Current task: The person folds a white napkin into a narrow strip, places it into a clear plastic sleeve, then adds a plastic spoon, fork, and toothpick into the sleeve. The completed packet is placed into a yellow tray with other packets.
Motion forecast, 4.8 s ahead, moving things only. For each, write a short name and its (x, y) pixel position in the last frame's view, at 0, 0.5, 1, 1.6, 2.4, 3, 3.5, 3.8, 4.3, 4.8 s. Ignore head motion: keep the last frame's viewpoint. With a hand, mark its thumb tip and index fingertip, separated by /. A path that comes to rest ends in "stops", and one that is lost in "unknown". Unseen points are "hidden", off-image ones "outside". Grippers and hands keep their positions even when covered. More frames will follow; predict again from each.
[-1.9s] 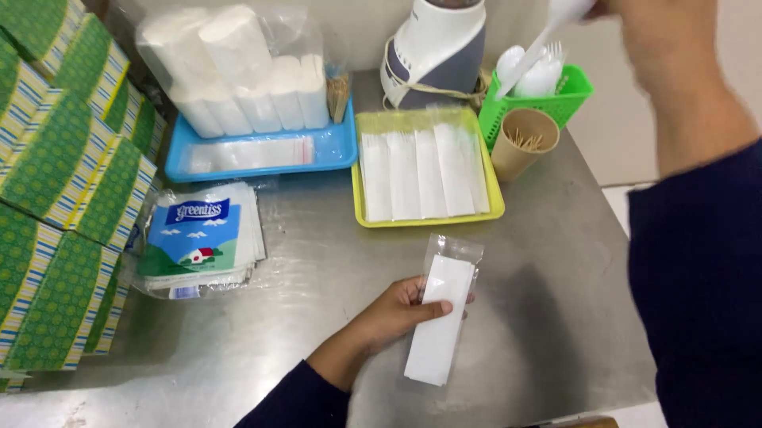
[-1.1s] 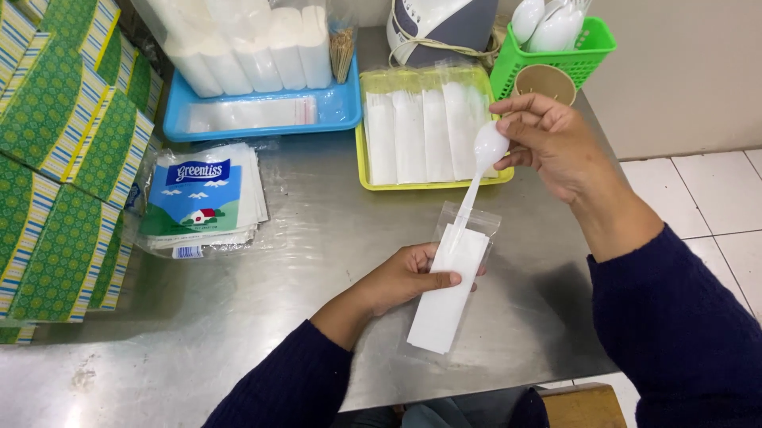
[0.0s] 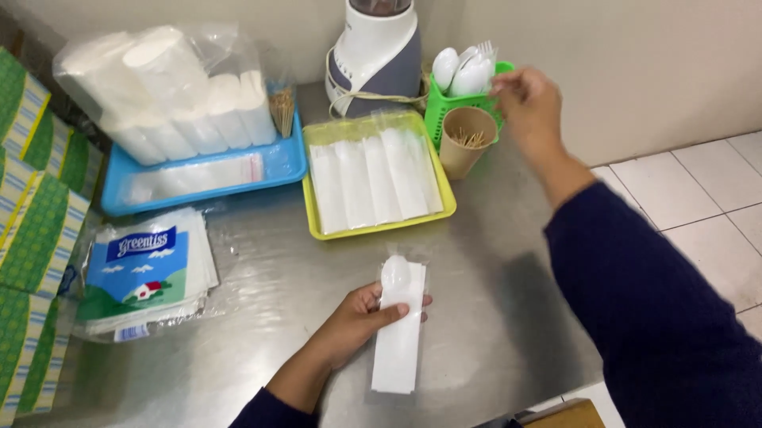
white plastic spoon: (394, 300) (400, 302) (395, 294) (396, 304) (385, 292) stops
white plastic fork: hidden (491, 72) (497, 93) (428, 206) (406, 296) (400, 298) stops
wooden toothpick: hidden hidden hidden hidden hidden hidden hidden hidden (453, 125) (401, 228)
right hand: (507, 91)/(496, 85) (504, 54)/(514, 50) (513, 62)/(537, 64) (429, 166)/(433, 138) (414, 223)/(406, 241) (455, 134)/(451, 130) (461, 143)/(455, 137) (461, 139)/(452, 138) (456, 117)/(455, 116) (414, 224)/(402, 222)

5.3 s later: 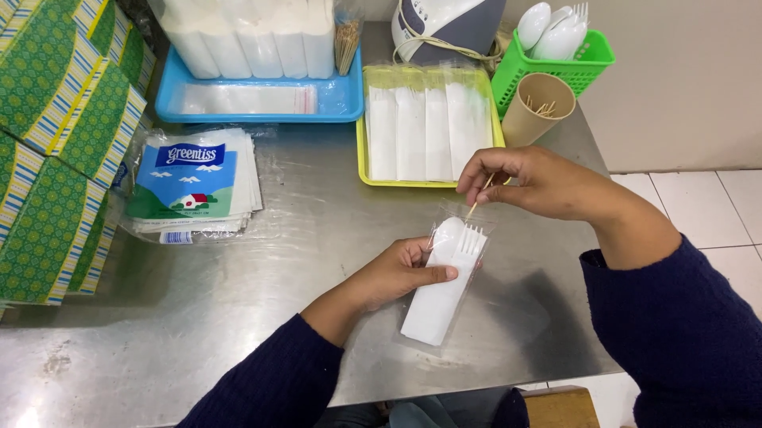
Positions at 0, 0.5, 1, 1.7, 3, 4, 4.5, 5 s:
clear plastic sleeve with white napkin: (442, 279) (441, 279) (437, 278) (420, 249) (378, 226) (481, 117) (479, 118) (485, 112)
wooden toothpick: (480, 197) (472, 207) (457, 225) hidden hidden hidden hidden hidden
left hand: (461, 274)/(465, 261) (461, 272)/(465, 260) (459, 267)/(463, 254) (428, 227)/(430, 213) (364, 173)/(378, 160) (478, 206)/(475, 166) (474, 202)/(472, 171) (469, 145)/(458, 115)
right hand: (479, 200)/(463, 195) (473, 207)/(451, 206) (497, 165)/(424, 170) (430, 233)/(444, 172) (387, 272)/(378, 252) (477, 149)/(497, 113) (481, 152)/(483, 141) (482, 154)/(494, 128)

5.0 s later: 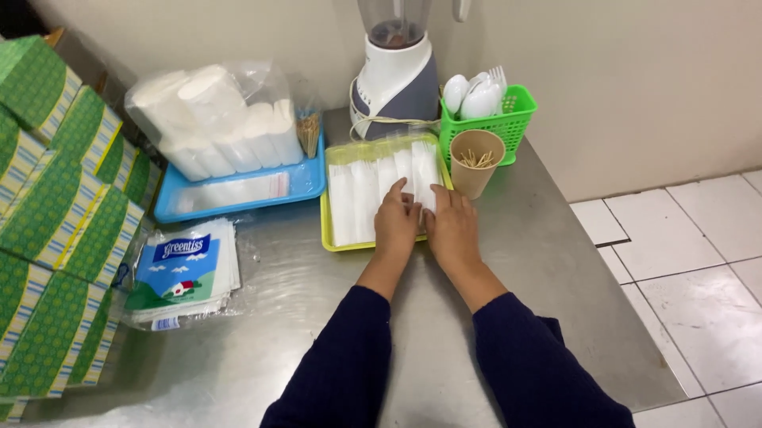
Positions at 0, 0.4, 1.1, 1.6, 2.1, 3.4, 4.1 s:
clear plastic sleeve with white napkin: (425, 175) (420, 194) (402, 223) (405, 225) (413, 188) (400, 191) (400, 191)
left hand: (417, 205)/(404, 181) (400, 224)/(404, 206) (381, 230)/(390, 216) (401, 238)/(406, 232) (387, 245)/(385, 219) (397, 256)/(384, 221) (387, 255)/(373, 218)
right hand: (429, 212)/(434, 187) (440, 194)/(430, 184) (430, 211)/(415, 200) (414, 216)/(414, 200) (428, 181)/(431, 173) (392, 237)/(408, 208) (389, 254)/(397, 215)

